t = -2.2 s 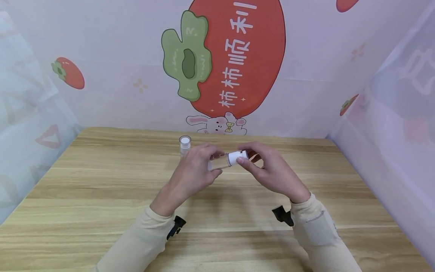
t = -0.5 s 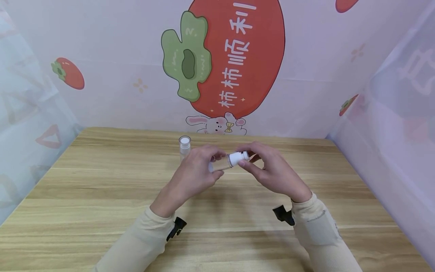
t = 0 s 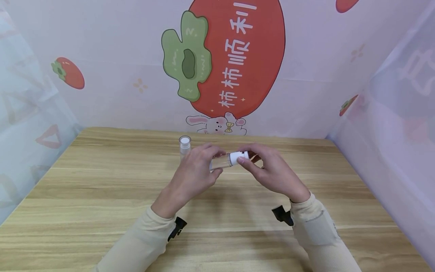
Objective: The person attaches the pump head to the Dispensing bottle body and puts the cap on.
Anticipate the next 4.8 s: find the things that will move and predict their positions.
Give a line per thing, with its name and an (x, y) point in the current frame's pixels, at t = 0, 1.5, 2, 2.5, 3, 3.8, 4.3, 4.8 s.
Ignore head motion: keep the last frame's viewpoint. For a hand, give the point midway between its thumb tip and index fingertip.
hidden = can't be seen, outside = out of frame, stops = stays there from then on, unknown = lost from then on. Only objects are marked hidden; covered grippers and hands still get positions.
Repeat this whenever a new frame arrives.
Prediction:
right hand: (233, 160) (233, 159) (233, 160) (235, 157) (253, 146) (267, 150) (266, 155) (265, 160)

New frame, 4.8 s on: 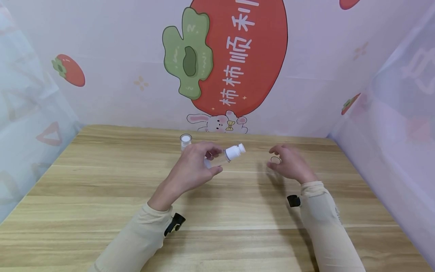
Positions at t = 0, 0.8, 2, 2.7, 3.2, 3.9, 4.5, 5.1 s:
clear plastic cap: (274, 164) (273, 165) (273, 158) (276, 153) (275, 148) (267, 147) (262, 148) (256, 150)
right hand: (266, 159) (266, 163) (269, 156) (271, 150) (270, 149) (264, 149) (261, 148) (255, 150)

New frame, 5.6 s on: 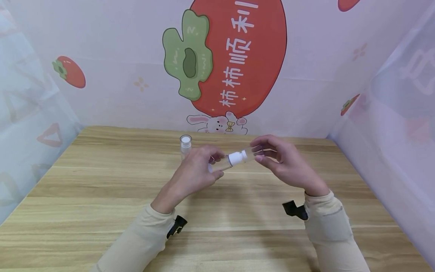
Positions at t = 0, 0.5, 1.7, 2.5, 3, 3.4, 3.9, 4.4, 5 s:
clear dispensing bottle with white pump head: (224, 162) (225, 162) (227, 163) (226, 162) (225, 162) (226, 162) (225, 160) (215, 148) (196, 136)
clear plastic cap: (252, 153) (249, 155) (243, 158) (241, 157) (238, 157) (239, 157) (238, 153) (227, 139) (202, 123)
left hand: (221, 168) (222, 168) (223, 168) (224, 168) (223, 168) (225, 167) (223, 165) (213, 155) (194, 139)
right hand: (251, 153) (248, 155) (241, 158) (237, 158) (235, 159) (237, 157) (242, 152) (243, 153) (239, 157)

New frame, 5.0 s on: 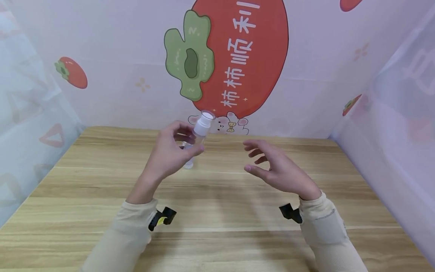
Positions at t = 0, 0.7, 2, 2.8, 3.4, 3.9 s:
clear dispensing bottle with white pump head: (197, 136) (176, 128) (169, 142) (170, 149) stops
clear plastic cap: (204, 123) (178, 113) (169, 130) (169, 138) stops
left hand: (196, 140) (174, 131) (168, 144) (167, 151) stops
right hand: (241, 158) (239, 160) (239, 169) (237, 170) stops

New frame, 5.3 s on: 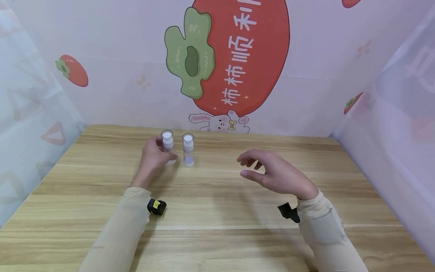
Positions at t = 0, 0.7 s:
left hand: (166, 149) (155, 137)
right hand: (237, 170) (242, 163)

